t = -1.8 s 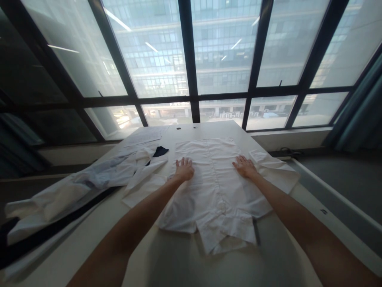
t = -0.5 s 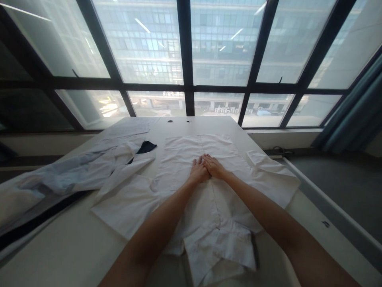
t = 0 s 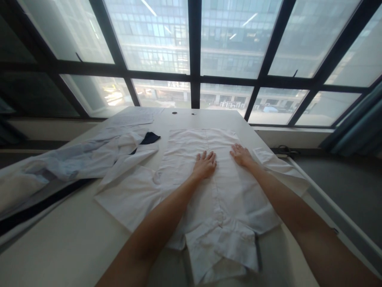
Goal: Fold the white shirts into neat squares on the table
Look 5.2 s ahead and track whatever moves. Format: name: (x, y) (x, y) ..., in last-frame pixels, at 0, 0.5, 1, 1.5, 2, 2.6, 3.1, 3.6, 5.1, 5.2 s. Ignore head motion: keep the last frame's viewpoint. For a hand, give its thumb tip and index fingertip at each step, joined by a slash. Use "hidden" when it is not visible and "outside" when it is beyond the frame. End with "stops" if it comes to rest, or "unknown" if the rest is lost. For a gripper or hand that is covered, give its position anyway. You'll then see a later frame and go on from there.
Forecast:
left hand: (216, 162)/(216, 154) (215, 162)/(216, 154) (215, 162)/(215, 153) (190, 154)/(187, 148) (177, 152)/(172, 147) (177, 154)/(172, 148) (176, 159)/(173, 152) (209, 156)/(207, 149) stops
right hand: (230, 152)/(231, 146) (221, 150)/(221, 144) (215, 154)/(214, 148) (215, 154)/(215, 147) unknown

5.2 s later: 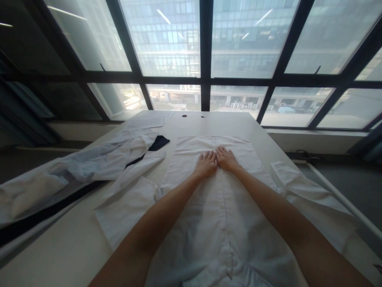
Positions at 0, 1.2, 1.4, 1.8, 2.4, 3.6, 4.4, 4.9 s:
left hand: (217, 161)/(218, 153) (217, 152)/(220, 147) (215, 148)/(216, 143) (213, 143)/(212, 138) unknown
right hand: (218, 155)/(217, 149) (219, 154)/(217, 147) (218, 154)/(217, 148) (218, 154)/(216, 148) (236, 139)/(237, 135) (222, 145)/(222, 140) (246, 207)/(245, 191) (241, 183)/(241, 171)

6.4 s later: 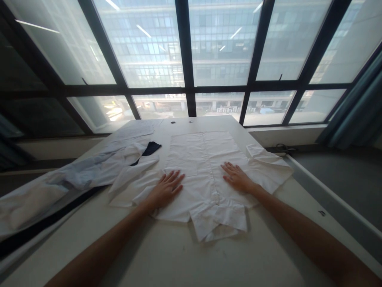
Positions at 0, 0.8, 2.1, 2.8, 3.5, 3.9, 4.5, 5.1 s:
left hand: (182, 186)/(184, 175) (182, 186)/(184, 175) (181, 186)/(184, 175) (180, 185)/(183, 175) (180, 185)/(183, 174) (180, 185)/(183, 174) (180, 185)/(183, 174) (182, 177)/(182, 168)
right hand: (226, 175)/(223, 165) (222, 178)/(218, 169) (231, 172)/(229, 164) (260, 154)/(257, 149) (260, 158)/(259, 159) (258, 158)/(258, 157) (250, 145)/(246, 136) (245, 159)/(236, 152)

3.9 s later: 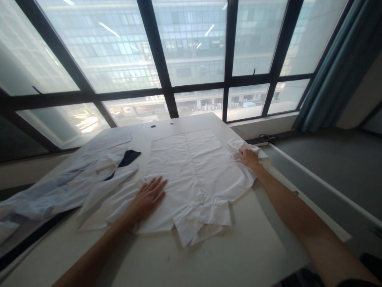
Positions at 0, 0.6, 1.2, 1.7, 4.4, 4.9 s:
left hand: (164, 192)/(166, 180) (163, 193)/(166, 181) (164, 185)/(164, 174) (211, 150)/(212, 150) (158, 154)/(156, 152) unknown
right hand: (240, 151)/(240, 151) (228, 141)/(224, 133) (225, 155)/(216, 150) (248, 153)/(246, 155) (240, 161)/(236, 158) (225, 151)/(224, 150)

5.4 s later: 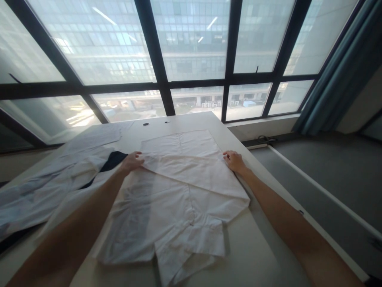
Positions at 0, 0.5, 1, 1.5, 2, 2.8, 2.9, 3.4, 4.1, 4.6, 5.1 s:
left hand: (146, 157)/(145, 153) (187, 168)/(188, 159) stops
right hand: (226, 156)/(224, 155) (214, 172)/(217, 162) (231, 160)/(229, 160) (231, 162)/(231, 162) (233, 158)/(231, 158) (213, 170)/(216, 160) (213, 170)/(215, 160) (213, 170)/(215, 159) (208, 181)/(207, 169) (242, 192)/(238, 176) (211, 169)/(212, 160)

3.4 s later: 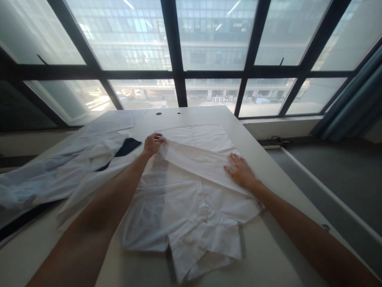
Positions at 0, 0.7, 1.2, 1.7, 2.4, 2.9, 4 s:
left hand: (163, 139)/(162, 137) (192, 155)/(191, 147) stops
right hand: (226, 166)/(228, 156) (220, 178)/(219, 165) (257, 193)/(254, 176) (224, 166)/(225, 156) (222, 171)/(220, 161) (223, 173)/(221, 163) (223, 174)/(220, 165)

